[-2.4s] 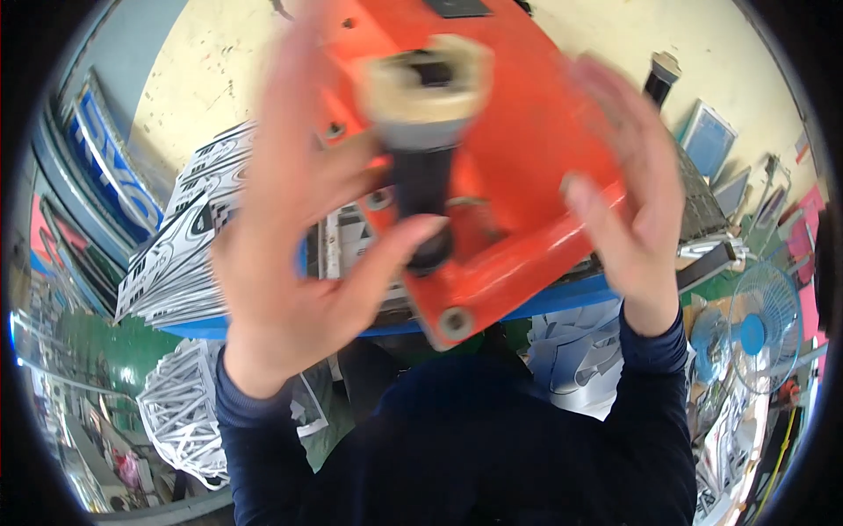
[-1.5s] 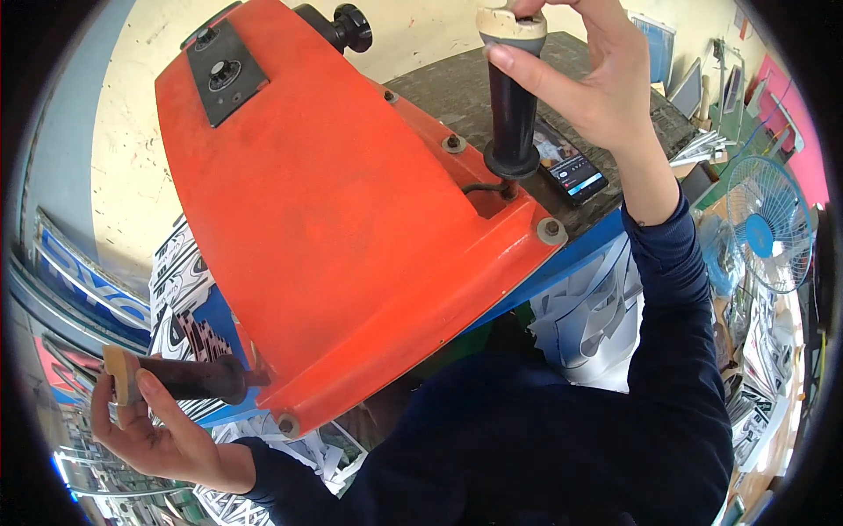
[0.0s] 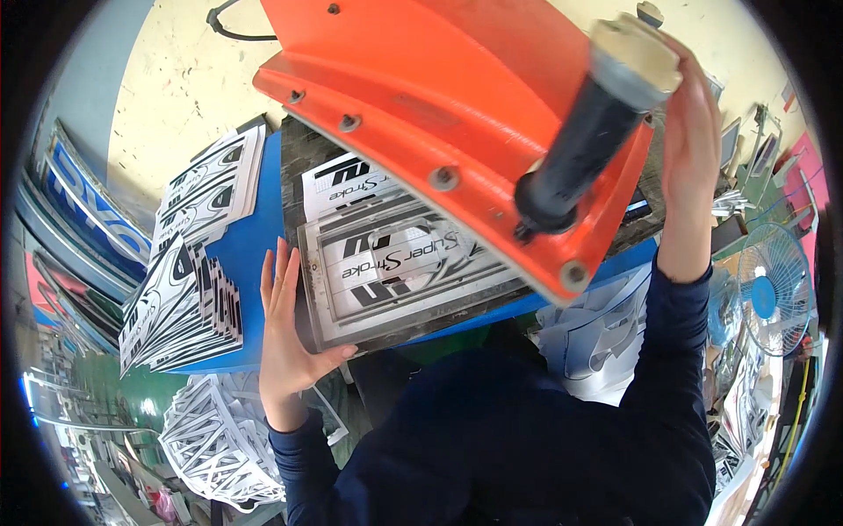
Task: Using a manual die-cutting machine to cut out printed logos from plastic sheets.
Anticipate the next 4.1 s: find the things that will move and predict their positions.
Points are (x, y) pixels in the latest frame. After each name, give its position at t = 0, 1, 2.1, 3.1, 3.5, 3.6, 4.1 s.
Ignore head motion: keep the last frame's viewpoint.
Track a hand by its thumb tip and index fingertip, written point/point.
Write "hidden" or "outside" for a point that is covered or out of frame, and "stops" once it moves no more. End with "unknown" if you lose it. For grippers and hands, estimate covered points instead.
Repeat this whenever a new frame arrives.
orange swing-arm press head: (461, 105) (459, 28) (432, 38) stops
clear acrylic cutting die: (408, 263) (408, 263) (415, 199) (629, 133) (633, 137) (636, 137) (614, 110)
cut-out Super Stroke logo panel: (408, 263) (408, 263) (408, 263) (457, 237) (473, 238) (464, 198) (58, 250)
left hand: (362, 353)/(294, 250) (362, 349)/(311, 255) (319, 317)/(333, 264) (435, 290)/(440, 232) (461, 249)/(467, 235) (449, 213)/(449, 206) (72, 286)/(61, 267)
right hand: (692, 82)/(657, 31) (640, 31)/(644, 39) (501, 286)/(514, 215) (660, 221)/(607, 175) (659, 224)/(606, 178) (658, 224)/(607, 176) (684, 225)/(629, 173)

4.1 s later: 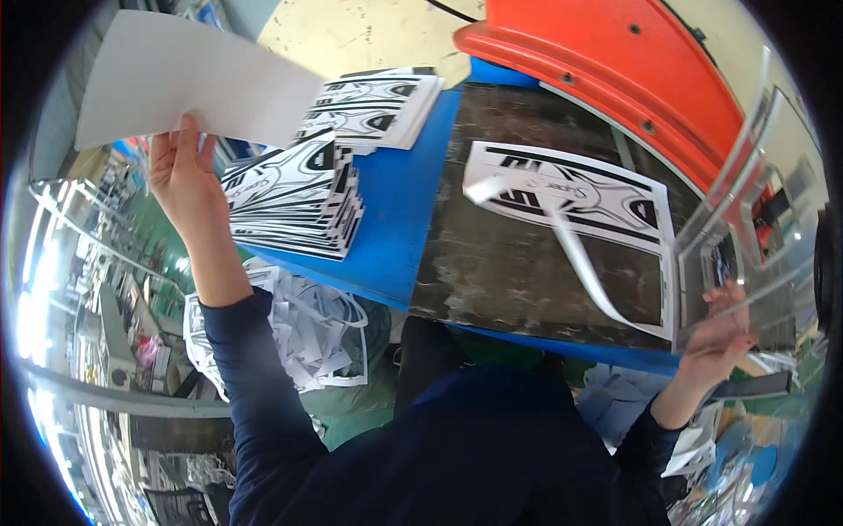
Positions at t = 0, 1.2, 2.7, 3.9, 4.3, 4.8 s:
clear acrylic cutting die: (744, 224) (633, 162) (548, 249) (540, 254) (549, 251) (553, 254)
printed plastic sheet with cut-out windows: (573, 230) (559, 289) (549, 297) stops
cut-out Super Stroke logo panel: (191, 85) (273, 183) stops
left hand: (193, 123)/(189, 101) (509, 343)/(533, 275) (424, 289)/(435, 202) (425, 289)/(423, 201) stops
right hand: (751, 350)/(732, 283) (679, 310)/(719, 254) (617, 323)/(660, 234) unknown

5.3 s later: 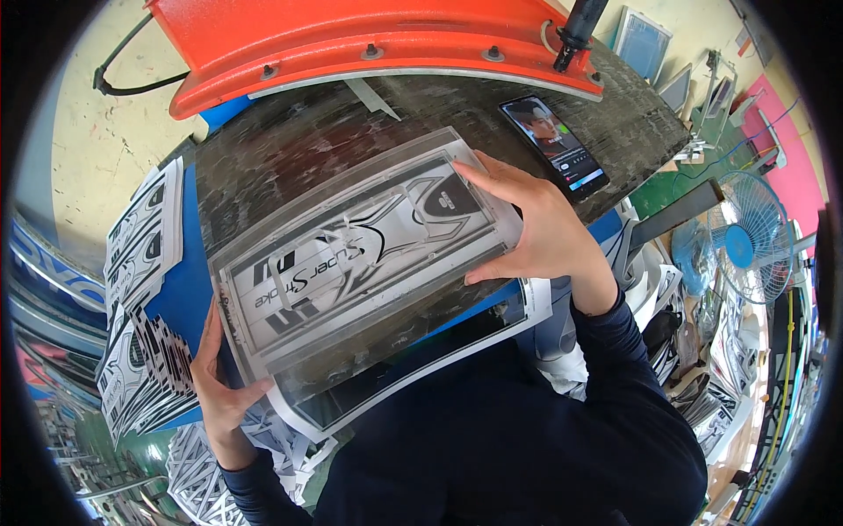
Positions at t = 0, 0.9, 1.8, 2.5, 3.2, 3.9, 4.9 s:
orange swing-arm press head: (369, 33) (369, 33) (369, 33) (369, 33) (369, 33) (369, 33) (340, 62)
clear acrylic cutting die: (362, 250) (365, 250) (361, 254) (357, 262) (343, 257) (355, 253) (355, 253)
left hand: (277, 385)/(220, 299) (278, 384)/(222, 299) (279, 387)/(223, 302) (283, 384)/(229, 305) (293, 380)/(228, 297) (224, 380)/(198, 299) (233, 385)/(160, 276)
right hand: (473, 279)/(458, 165) (475, 280)/(460, 164) (480, 279)/(462, 166) (489, 278)/(467, 169) (491, 277)/(473, 160) (598, 16)/(608, 2) (584, 5)/(566, 2)

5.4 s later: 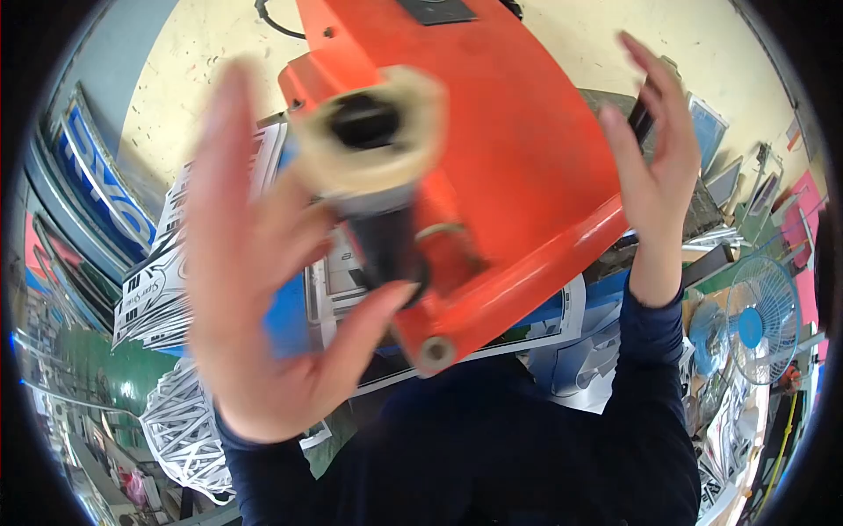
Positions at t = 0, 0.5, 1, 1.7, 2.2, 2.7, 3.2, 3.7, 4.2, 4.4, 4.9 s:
orange swing-arm press head: (487, 164) (407, 188) (390, 189) (440, 187) (469, 117) (466, 70) (469, 51) (456, 70) stops
clear acrylic cutting die: (336, 276) (336, 276) (336, 276) (336, 276) (336, 276) (336, 276) (336, 276) (380, 239) (326, 261) (335, 252) (531, 145)
left hand: (406, 268)/(210, 96) (118, 271)/(88, 249) (130, 282)/(101, 266) (250, 349)/(210, 222) (335, 334)/(273, 242) (336, 330)/(277, 239) (342, 330)/(276, 240) (345, 332)/(284, 238) (354, 333)/(286, 237) (351, 333)/(281, 238) (429, 279)/(434, 228)
right hand: (610, 111)/(632, 53) (613, 88)/(645, 77) (601, 102)/(632, 87) (648, 77)/(674, 52) (688, 135)/(639, 59) (653, 65)/(648, 71) (645, 57)/(646, 61) (459, 307)/(465, 238) (471, 287)/(478, 227) (476, 280)/(485, 222) (594, 220)/(565, 179)

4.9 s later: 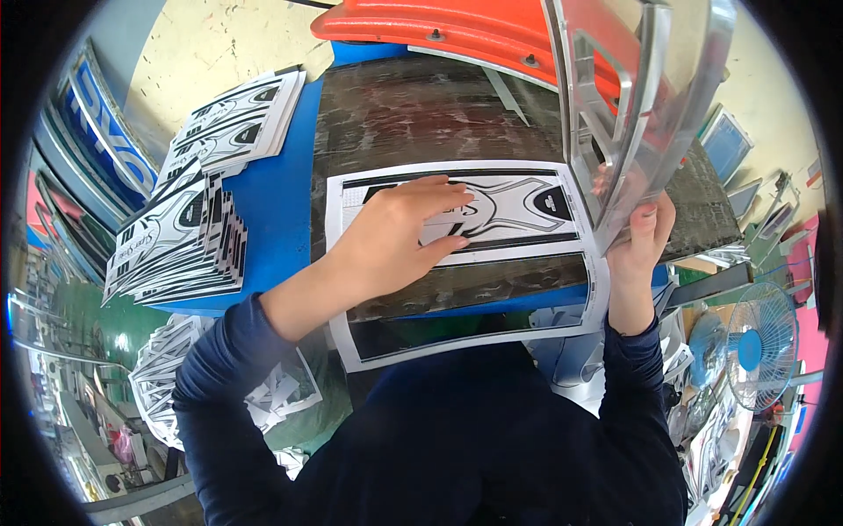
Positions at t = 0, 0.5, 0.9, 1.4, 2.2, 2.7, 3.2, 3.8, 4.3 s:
clear acrylic cutting die: (632, 118) (641, 139) (647, 135) (638, 114) (570, 82) (470, 46) (643, 114) (650, 120) (644, 110)
printed plastic sheet with cut-out windows: (468, 256) (468, 256) (468, 256) (468, 256) (420, 283) hidden hidden hidden hidden
cut-out Super Stroke logo panel: (474, 210) (476, 215) (491, 162) (59, 185) (162, 221) stops
printed plastic sheet with two logos: hidden hidden hidden (231, 124) (231, 124) (231, 124) (243, 120) (248, 116) (219, 108)
left hand: (454, 246)/(467, 192) (468, 249)/(479, 203) (442, 168)/(441, 162) (81, 205)/(72, 190) (239, 350)/(234, 320) (67, 345)/(54, 325) (247, 135)/(239, 118) (243, 133)/(237, 130) (208, 97)/(201, 89)
right hand: (639, 214)/(609, 167) (659, 222)/(618, 163) (664, 217)/(623, 162) (683, 225)/(637, 173) (607, 228)/(605, 177) (603, 252)/(597, 190) (658, 240)/(619, 182) (654, 249)/(620, 193) (657, 247)/(614, 191)

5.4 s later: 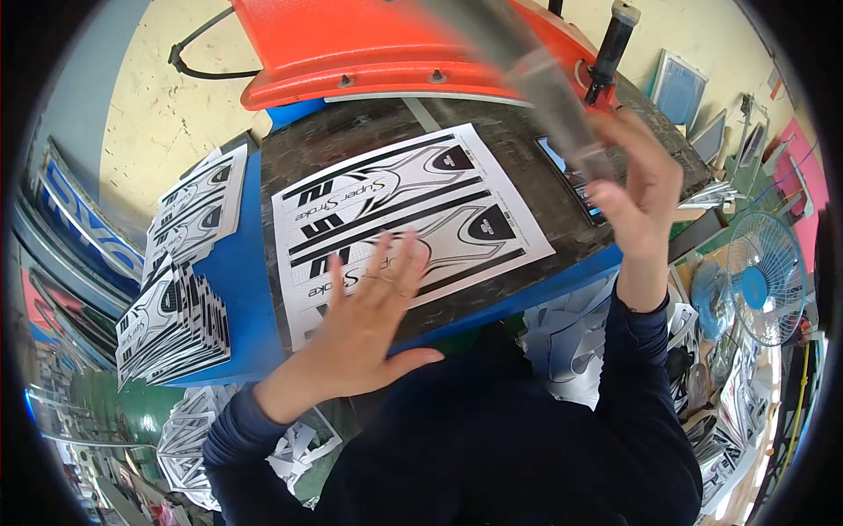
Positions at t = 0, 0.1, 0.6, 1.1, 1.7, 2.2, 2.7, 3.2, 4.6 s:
clear acrylic cutting die: (527, 72) (418, 121) (383, 264) (385, 265) (402, 267) (409, 264) (406, 265) stops
left hand: (431, 349)/(414, 251) (375, 333)/(330, 233) (320, 368)/(264, 275) (327, 367)/(279, 284) (310, 375)/(272, 290) (305, 375)/(269, 291) unknown
right hand: (584, 191)/(592, 119) (538, 219)/(553, 147) (462, 312)/(454, 255) (464, 314)/(455, 257) (514, 296)/(506, 184) (515, 299)/(506, 186) unknown

